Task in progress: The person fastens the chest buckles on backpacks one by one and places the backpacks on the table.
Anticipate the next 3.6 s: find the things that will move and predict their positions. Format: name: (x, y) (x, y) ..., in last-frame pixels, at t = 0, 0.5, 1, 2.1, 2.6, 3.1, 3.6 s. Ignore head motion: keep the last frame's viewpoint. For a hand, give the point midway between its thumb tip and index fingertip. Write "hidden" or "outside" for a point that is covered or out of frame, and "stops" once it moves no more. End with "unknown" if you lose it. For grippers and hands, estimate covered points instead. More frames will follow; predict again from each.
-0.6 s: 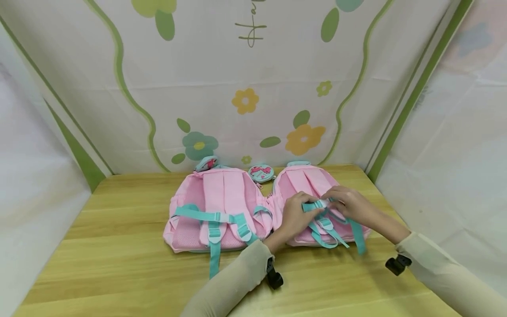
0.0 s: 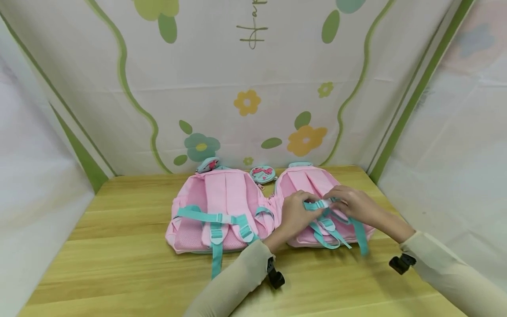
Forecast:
left hand: (323, 207) (324, 209) (324, 210) (324, 215) (323, 212) (322, 208) (316, 198)

